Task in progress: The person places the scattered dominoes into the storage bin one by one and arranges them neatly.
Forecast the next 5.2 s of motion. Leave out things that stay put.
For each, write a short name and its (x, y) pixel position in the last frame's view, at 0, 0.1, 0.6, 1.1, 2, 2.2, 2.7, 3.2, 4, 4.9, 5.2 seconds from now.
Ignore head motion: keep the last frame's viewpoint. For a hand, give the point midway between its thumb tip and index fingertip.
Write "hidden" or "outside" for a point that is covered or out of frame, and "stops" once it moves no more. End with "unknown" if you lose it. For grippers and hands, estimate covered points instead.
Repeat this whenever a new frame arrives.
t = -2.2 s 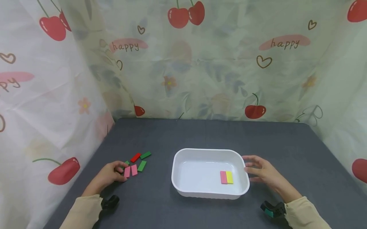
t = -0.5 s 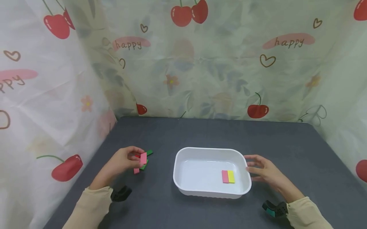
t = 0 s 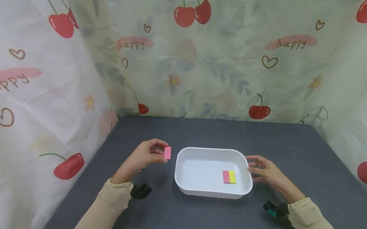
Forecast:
pink domino: (167, 153) (171, 152) (189, 156) (204, 167) (212, 171) (213, 172) (214, 174) (214, 175) (215, 175) (218, 176) (220, 176)
left hand: (168, 151) (172, 151) (190, 155) (203, 165) (211, 170) (212, 171) (212, 173) (212, 174) (212, 173) (215, 174) (216, 174)

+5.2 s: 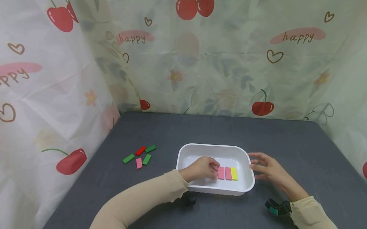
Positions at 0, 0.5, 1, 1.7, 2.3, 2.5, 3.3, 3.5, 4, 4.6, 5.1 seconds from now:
left hand: (217, 171) (218, 171) (218, 171) (216, 168) (201, 145) (189, 138) (142, 146) (140, 152) (139, 161) stops

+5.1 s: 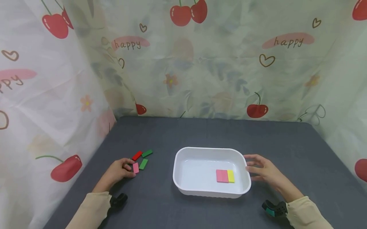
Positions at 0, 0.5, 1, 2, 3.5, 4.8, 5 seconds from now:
pink domino: (136, 168) (136, 168) (134, 168) (157, 156) (202, 168) (205, 173) (204, 174)
left hand: (137, 167) (137, 167) (135, 167) (158, 155) (201, 167) (203, 173) (202, 173)

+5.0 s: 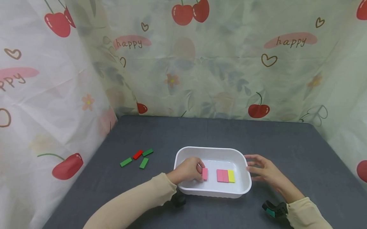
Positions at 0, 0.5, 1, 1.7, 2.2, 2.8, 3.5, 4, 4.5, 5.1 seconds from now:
pink domino: (205, 174) (205, 174) (204, 174) (204, 174) (204, 174) (204, 174) (206, 174) (210, 175) stops

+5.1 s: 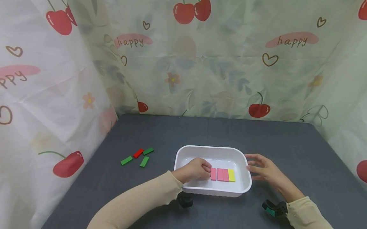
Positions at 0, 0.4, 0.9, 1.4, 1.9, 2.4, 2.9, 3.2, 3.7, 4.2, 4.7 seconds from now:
left hand: (209, 171) (210, 171) (211, 171) (210, 171) (207, 158) (187, 141) (163, 136) (150, 138) (140, 143) (140, 148) (141, 152)

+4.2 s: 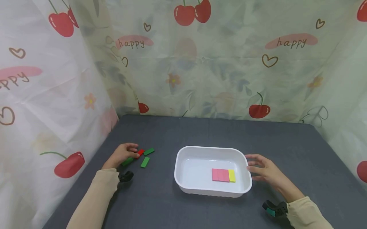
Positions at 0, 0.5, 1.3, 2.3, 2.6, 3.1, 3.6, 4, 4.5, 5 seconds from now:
red domino: (140, 153) (139, 153) (140, 152) (138, 150) (140, 146) (156, 143) (178, 150) (193, 159) (203, 167) (205, 170)
left hand: (141, 149) (142, 152) (143, 151) (140, 150) (143, 146) (158, 142) (178, 149) (193, 157) (202, 167) (204, 169)

